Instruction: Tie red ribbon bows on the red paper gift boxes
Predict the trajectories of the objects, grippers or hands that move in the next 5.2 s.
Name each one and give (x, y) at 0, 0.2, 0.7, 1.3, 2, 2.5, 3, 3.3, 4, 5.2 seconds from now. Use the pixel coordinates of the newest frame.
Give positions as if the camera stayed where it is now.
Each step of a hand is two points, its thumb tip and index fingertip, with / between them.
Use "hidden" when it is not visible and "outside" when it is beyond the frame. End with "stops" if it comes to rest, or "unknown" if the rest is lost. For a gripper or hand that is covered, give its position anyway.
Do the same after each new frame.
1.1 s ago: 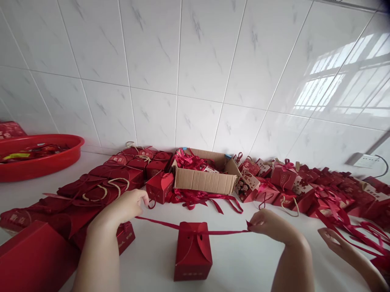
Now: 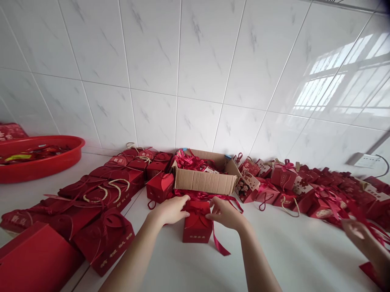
red satin ribbon: (199, 213) (199, 212) (198, 208) (198, 211) (199, 214) (201, 216) (201, 213) (202, 211) (199, 207) (194, 201)
left hand: (188, 213)/(189, 205) (188, 211)/(186, 207) (192, 210)/(183, 211) (193, 214)/(184, 212) (188, 218)/(179, 211) (190, 224)/(183, 214) (192, 218)/(185, 213) (200, 216)/(195, 208) (197, 201)/(193, 201) (191, 205)/(195, 201)
right hand: (208, 216)/(211, 210) (208, 216)/(213, 213) (208, 211)/(213, 209) (206, 214)/(210, 211) (209, 217)/(216, 217) (211, 218)/(222, 224) (213, 222)/(214, 221) (209, 213)/(203, 208) unknown

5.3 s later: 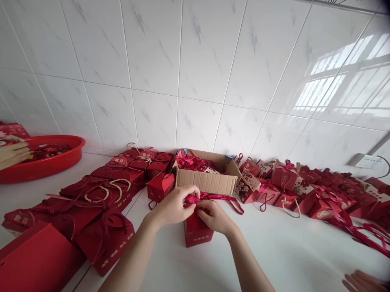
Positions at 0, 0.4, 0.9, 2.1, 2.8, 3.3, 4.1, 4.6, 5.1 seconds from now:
red satin ribbon: (195, 200) (192, 199) (198, 199) (200, 202) (201, 200) (200, 206) (199, 208) (198, 208) (197, 210)
left hand: (194, 204)/(198, 201) (186, 191)/(187, 193) (192, 206)/(192, 206) (196, 206)/(200, 203) (196, 200)/(198, 199) (193, 207)/(195, 207) (192, 208)/(197, 209) (193, 210)/(198, 206) (192, 206)/(197, 201)
right hand: (200, 212)/(201, 219) (197, 206)/(201, 219) (199, 204)/(204, 201) (201, 208)/(199, 210) (198, 206)/(201, 215) unknown

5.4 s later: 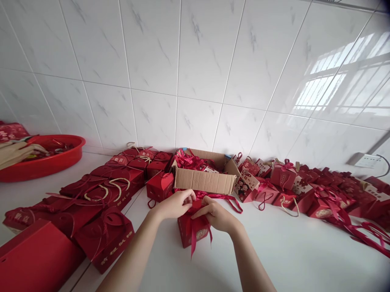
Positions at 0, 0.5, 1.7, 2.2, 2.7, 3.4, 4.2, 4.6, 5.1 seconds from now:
left hand: (191, 204)/(195, 202) (194, 206)/(194, 203) (201, 213)/(196, 214) (196, 205)/(195, 204) (196, 204)/(194, 204) (199, 204)/(196, 205) (200, 213)/(197, 216) (196, 211)/(198, 200) (162, 249)/(177, 219)
right hand: (208, 213)/(190, 218) (207, 213)/(190, 218) (211, 206)/(208, 203) (204, 205)/(203, 203) (195, 211)/(193, 211) (203, 204)/(201, 203) (205, 200)/(207, 198) (208, 198)/(208, 192) (197, 240)/(190, 199)

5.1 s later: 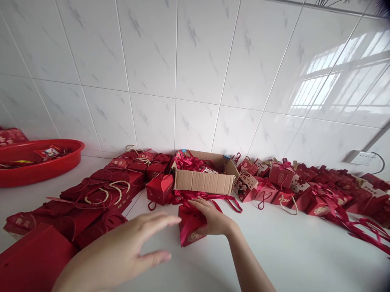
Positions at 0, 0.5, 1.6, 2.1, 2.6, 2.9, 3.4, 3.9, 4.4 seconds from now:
red paper gift box with gold lettering: (193, 225) (262, 206) (278, 211) stops
red satin ribbon: (191, 210) (264, 192) (282, 201) stops
red paper gift box with cord handle: (160, 189) (160, 189) (163, 188) (162, 192) (169, 211) (187, 234) (203, 243) (205, 249) (208, 262)
red satin ribbon: hidden hidden (213, 196) (249, 203) (211, 225) (219, 232) (223, 246) (221, 250) (217, 239)
left hand: (163, 249)/(178, 219) (156, 243)/(165, 215) (164, 186)/(155, 180) (168, 194)/(156, 184) (159, 215)/(160, 204) (174, 223)/(174, 213) (190, 227)/(194, 211) (194, 234)/(208, 227) (200, 244)/(215, 233)
right hand: (198, 240)/(190, 200) (257, 198)/(272, 187) (222, 197)/(224, 202) (295, 193)/(292, 202) (227, 224)/(225, 227) (221, 228)/(217, 224) (223, 236)/(224, 234) (216, 241)/(220, 240) (218, 241)/(221, 241)

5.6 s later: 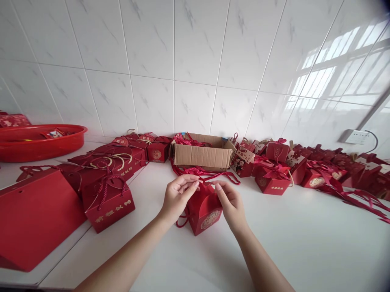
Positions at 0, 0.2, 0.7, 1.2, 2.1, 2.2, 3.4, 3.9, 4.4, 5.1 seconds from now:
red paper gift box with cord handle: (204, 211) (202, 212) (204, 216) (203, 219) (203, 221) (202, 221) (202, 220) stops
red satin ribbon: (206, 185) (205, 183) (207, 180) (204, 186) (200, 187) (201, 187) (197, 191) (197, 192) (195, 192) (193, 185)
left hand: (199, 182)/(198, 179) (195, 180)/(194, 176) (200, 186)/(200, 181) (195, 179)/(195, 179) (197, 181)/(199, 183) (198, 182)/(197, 182) (192, 188)/(195, 184) (190, 189)/(192, 186) unknown
right hand: (216, 185)/(210, 185) (210, 192)/(209, 201) (217, 187)/(216, 194) (213, 191)/(212, 200) (211, 191)/(211, 199) (212, 190)/(211, 200) (208, 191)/(206, 199) stops

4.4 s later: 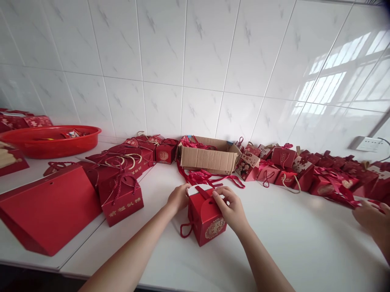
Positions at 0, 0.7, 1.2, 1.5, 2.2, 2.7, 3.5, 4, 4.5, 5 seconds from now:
red satin ribbon: (202, 191) (198, 187) (201, 186) (202, 187) (200, 188) (199, 187) (202, 186) (203, 184) (204, 185) (215, 187)
right hand: (214, 192)/(213, 199) (215, 192)/(213, 198) (215, 192)/(214, 200) (215, 192)/(215, 200) (214, 192)/(216, 199) (216, 190)/(218, 199) (234, 184)/(234, 186) (236, 187)/(239, 178) (246, 182)/(250, 181) (247, 184)/(244, 185)

